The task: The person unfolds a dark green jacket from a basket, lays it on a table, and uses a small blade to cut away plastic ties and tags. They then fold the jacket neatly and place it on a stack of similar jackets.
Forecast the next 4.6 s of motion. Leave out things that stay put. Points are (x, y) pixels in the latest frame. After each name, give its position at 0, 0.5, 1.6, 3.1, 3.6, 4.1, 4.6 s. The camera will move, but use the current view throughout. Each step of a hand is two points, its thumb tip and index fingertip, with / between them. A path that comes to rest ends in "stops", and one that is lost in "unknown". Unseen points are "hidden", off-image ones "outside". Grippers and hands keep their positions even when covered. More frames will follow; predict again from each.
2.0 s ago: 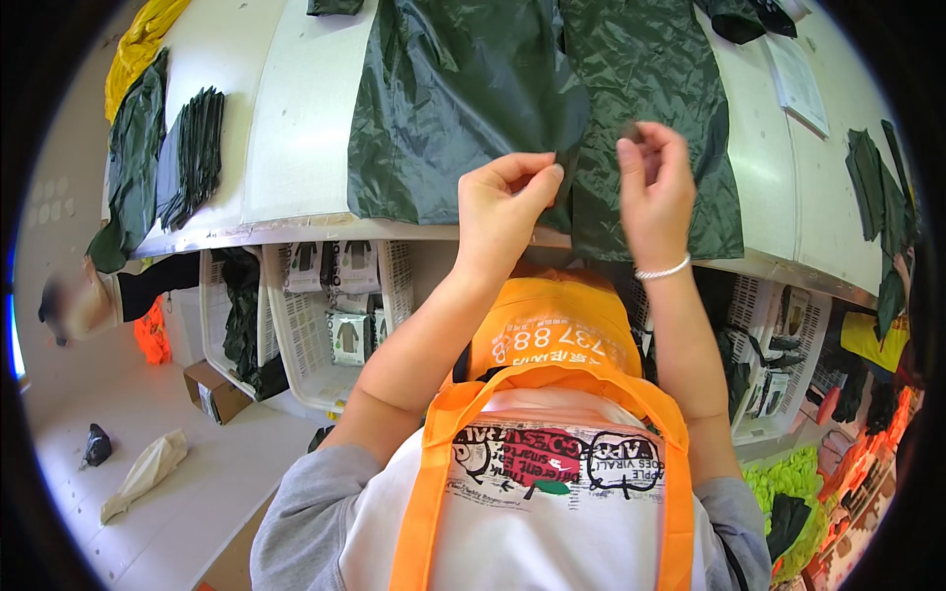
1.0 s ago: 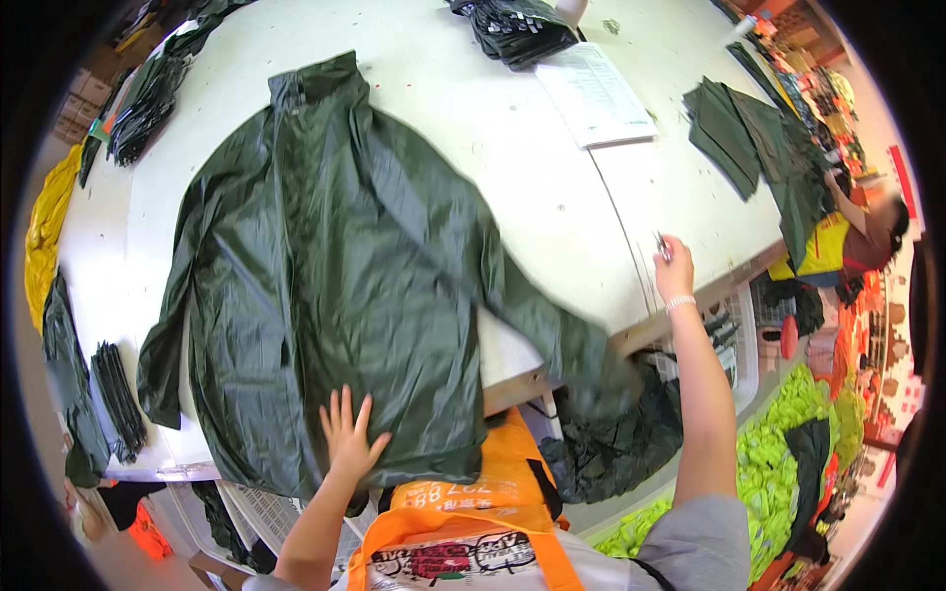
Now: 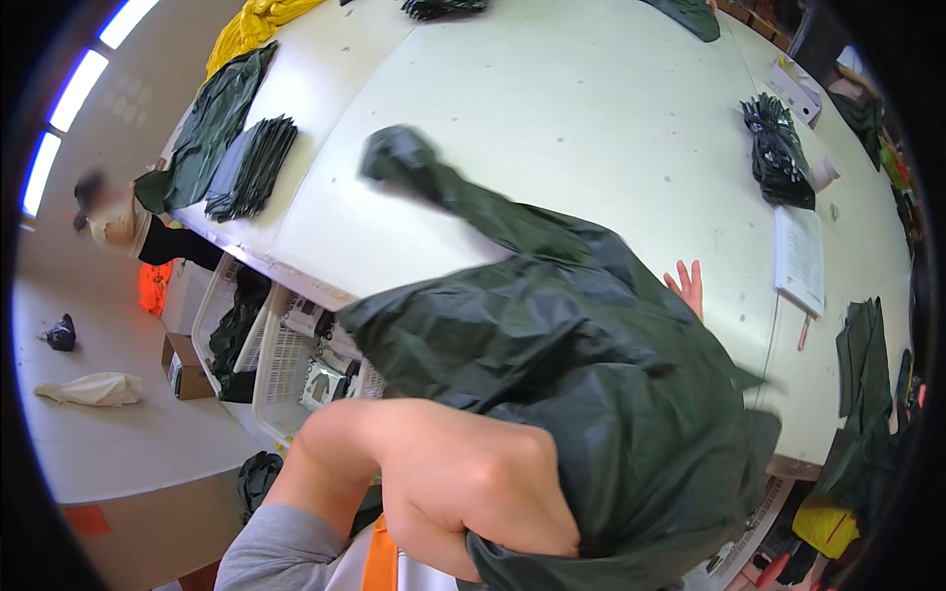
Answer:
dark green jacket: (591, 384) (441, 527) (436, 205) (519, 258) (422, 243) (399, 256) (422, 224)
left hand: (513, 578)/(544, 562) outside (322, 194)/(289, 183) (291, 300)/(284, 303) (275, 291)/(289, 300) (271, 315)/(278, 334) (219, 262)/(237, 272)
right hand: (683, 277)/(682, 265) (697, 543)/(716, 532) (524, 229)/(532, 194) (776, 443)/(780, 439) (533, 318)/(550, 289) (538, 368)/(575, 333) (656, 410)/(650, 390)

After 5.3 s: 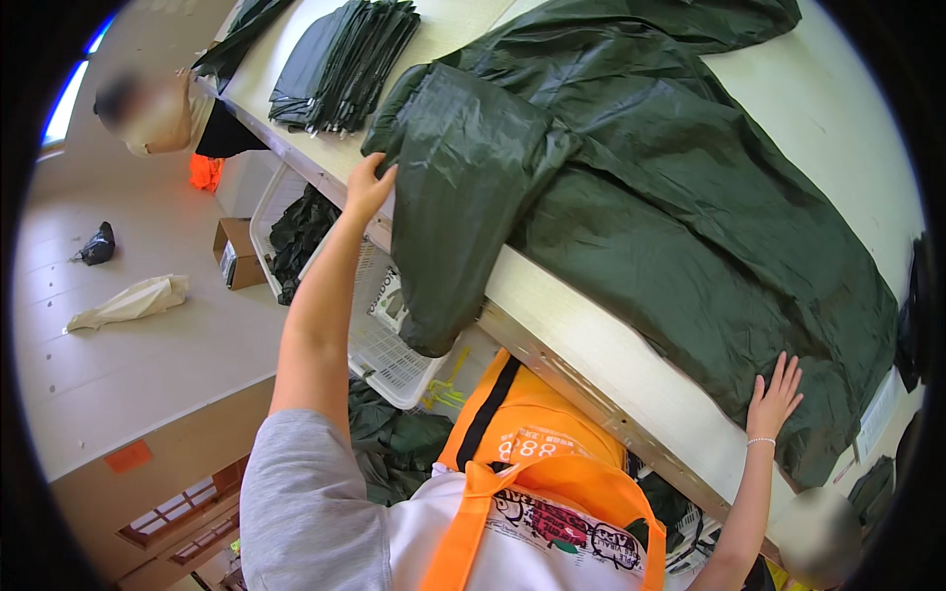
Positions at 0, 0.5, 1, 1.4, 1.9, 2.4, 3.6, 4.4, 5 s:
dark green jacket: (636, 207) (607, 193) (616, 196) (700, 229) (722, 226) (752, 229) (729, 359) (560, 238) (454, 184)
left hand: (395, 167)/(381, 155) (409, 157)/(397, 157) (409, 159)/(408, 149) (582, 190)/(606, 149) (596, 170)/(607, 121) (613, 22)/outside (443, 225)/(429, 202) (440, 242)/(424, 209) (390, 227)/(388, 215)
right hand: (767, 378)/(786, 355) (438, 315)/(451, 323) (789, 298)/(801, 316) (800, 354)/(791, 362) (791, 346)/(814, 314) (875, 253)/(875, 228) (803, 471)/(822, 448) (730, 82)/(731, 67) (692, 43)/(718, 53)

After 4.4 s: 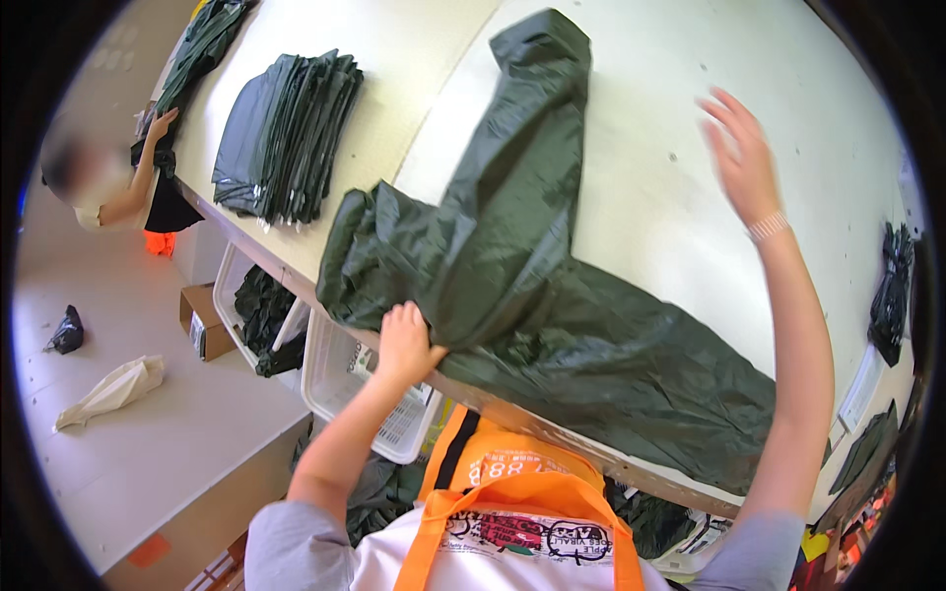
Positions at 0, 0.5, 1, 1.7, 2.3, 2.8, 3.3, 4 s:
dark green jacket: (562, 325) (457, 304) (486, 366) (652, 400) (662, 376) (701, 404) (695, 408) (628, 413)
left hand: (438, 343)/(416, 310) (389, 348)/(385, 337) (371, 188)/(360, 158) (539, 284)/(481, 229) (532, 269)/(500, 226) (671, 395)/(688, 349) (665, 394)/(681, 354) (634, 395)/(658, 372)
right hand: (746, 161)/(747, 140) (730, 142)/(749, 146) unknown

